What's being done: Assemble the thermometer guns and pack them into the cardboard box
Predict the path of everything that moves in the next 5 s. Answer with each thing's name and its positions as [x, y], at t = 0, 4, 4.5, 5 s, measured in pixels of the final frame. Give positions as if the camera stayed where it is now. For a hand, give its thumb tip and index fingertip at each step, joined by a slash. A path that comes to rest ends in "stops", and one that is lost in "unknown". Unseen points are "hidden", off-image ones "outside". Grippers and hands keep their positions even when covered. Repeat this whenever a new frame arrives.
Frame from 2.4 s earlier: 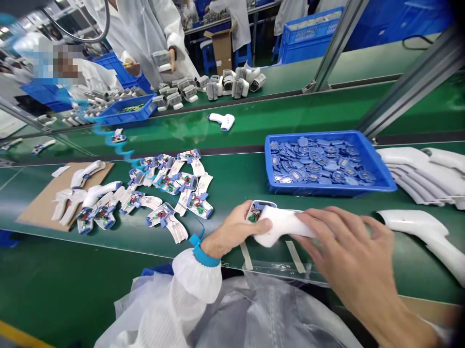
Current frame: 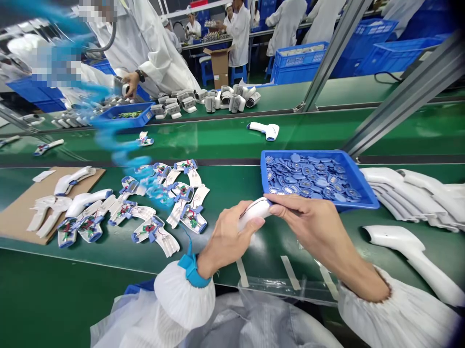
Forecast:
thermometer body with circuit board: [253, 213] [263, 133] stops
white thermometer shell half: [254, 214] [263, 133] stops
thermometer body with circuit board: [144, 140] [281, 239] [280, 243] [264, 228]
white thermometer shell half: [411, 249] [411, 249] [365, 250] [314, 251]
left hand: [261, 217]/[259, 208] [277, 238]/[265, 232] [269, 217]/[267, 234] [267, 223]/[267, 224]
right hand: [271, 205]/[263, 199] [325, 240]/[312, 216] unknown

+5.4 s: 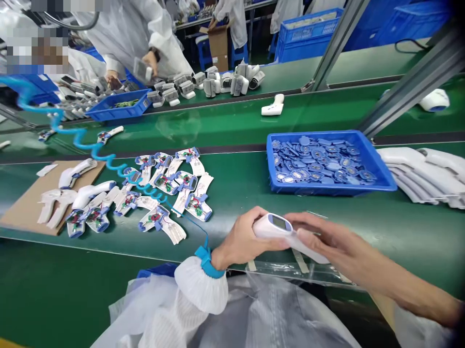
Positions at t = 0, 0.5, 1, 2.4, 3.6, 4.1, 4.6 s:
thermometer body with circuit board: [280, 227] [261, 232] [241, 212] [268, 194] [255, 217] [272, 118] [272, 118]
white thermometer shell half: [285, 237] [265, 230] [244, 216] [267, 196] [258, 220] [272, 118] [272, 118]
thermometer body with circuit board: [110, 134] [110, 134] [110, 134] [110, 134] [110, 134] [153, 135] [189, 136]
left hand: [293, 245]/[275, 225] [284, 241]/[277, 228] [244, 223]/[243, 209] [274, 203]/[273, 195] [246, 185]/[241, 201] unknown
right hand: [288, 230]/[279, 225] [273, 187]/[286, 220] [287, 159]/[284, 160] [278, 193]/[268, 182] [254, 217]/[252, 220] unknown

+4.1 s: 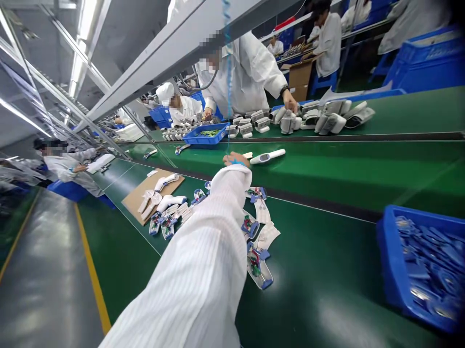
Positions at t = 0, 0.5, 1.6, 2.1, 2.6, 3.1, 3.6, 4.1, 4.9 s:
thermometer body with circuit board: [242, 192] [279, 200] outside outside hidden hidden hidden hidden outside

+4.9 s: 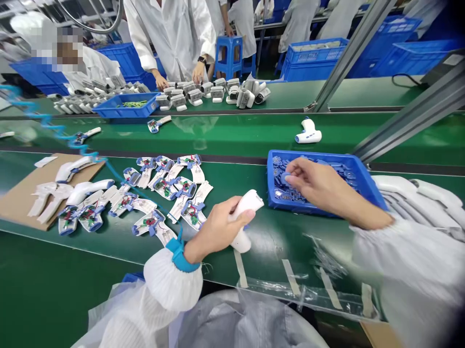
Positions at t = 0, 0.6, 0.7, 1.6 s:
thermometer body with circuit board: [246, 215] [260, 208] [260, 208] [264, 230]
white thermometer shell half: [246, 215] [264, 214] [264, 215] [271, 236]
small blue button panel: [288, 178] [279, 200] [279, 200] [243, 220]
left hand: [255, 211]/[250, 213] [269, 215]/[266, 201] [268, 216]/[264, 200] [251, 205]/[247, 221]
right hand: [284, 178]/[280, 177] [281, 204]/[274, 196] [277, 207]/[272, 201] [269, 237]/[265, 231]

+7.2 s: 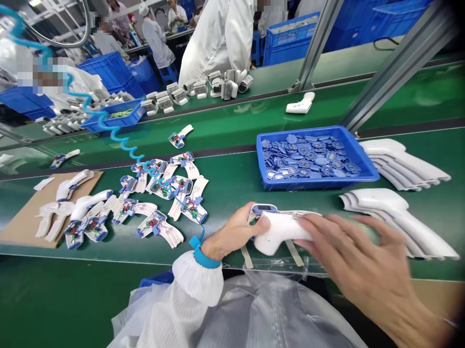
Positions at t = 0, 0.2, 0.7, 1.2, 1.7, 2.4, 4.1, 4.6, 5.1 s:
thermometer body with circuit board: [263, 212] [262, 214] [239, 224] [217, 234] [225, 218] [233, 182] [234, 207] [192, 104] [192, 104]
white thermometer shell half: [287, 229] [270, 224] [239, 226] [217, 236] [225, 220] [233, 182] [237, 209] [192, 104] [192, 104]
thermometer body with circuit board: [180, 136] [180, 136] [180, 136] [180, 136] [180, 136] [180, 136] [180, 136] [264, 112] hidden
left hand: [278, 216]/[272, 216] [278, 224]/[270, 220] [276, 236]/[259, 221] [269, 234]/[262, 221] [259, 228]/[247, 221] [251, 184]/[248, 188] [242, 181]/[242, 198] unknown
right hand: [309, 238]/[297, 223] [283, 228]/[278, 213] [251, 188]/[257, 212] [245, 188]/[261, 216] [260, 172]/[264, 194] [273, 151]/[269, 154] [250, 212]/[252, 222] [263, 125]/[276, 121] [245, 181]/[249, 186]

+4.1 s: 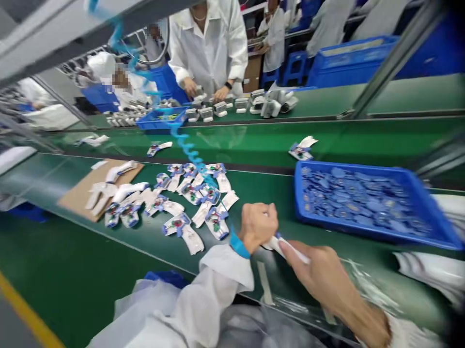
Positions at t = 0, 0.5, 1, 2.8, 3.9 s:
thermometer body with circuit board: [283, 245] [254, 132] stops
white thermometer shell half: [286, 247] [254, 132] stops
thermometer body with circuit board: [303, 148] [320, 148] hidden [292, 256] [294, 243]
white thermometer shell half: [440, 266] [440, 266] [440, 266] [346, 279] [298, 235]
right hand: [287, 248]/[284, 258] [309, 153]/[327, 152] [286, 213]/[288, 218] [365, 299]/[349, 274] [374, 239]/[356, 249]

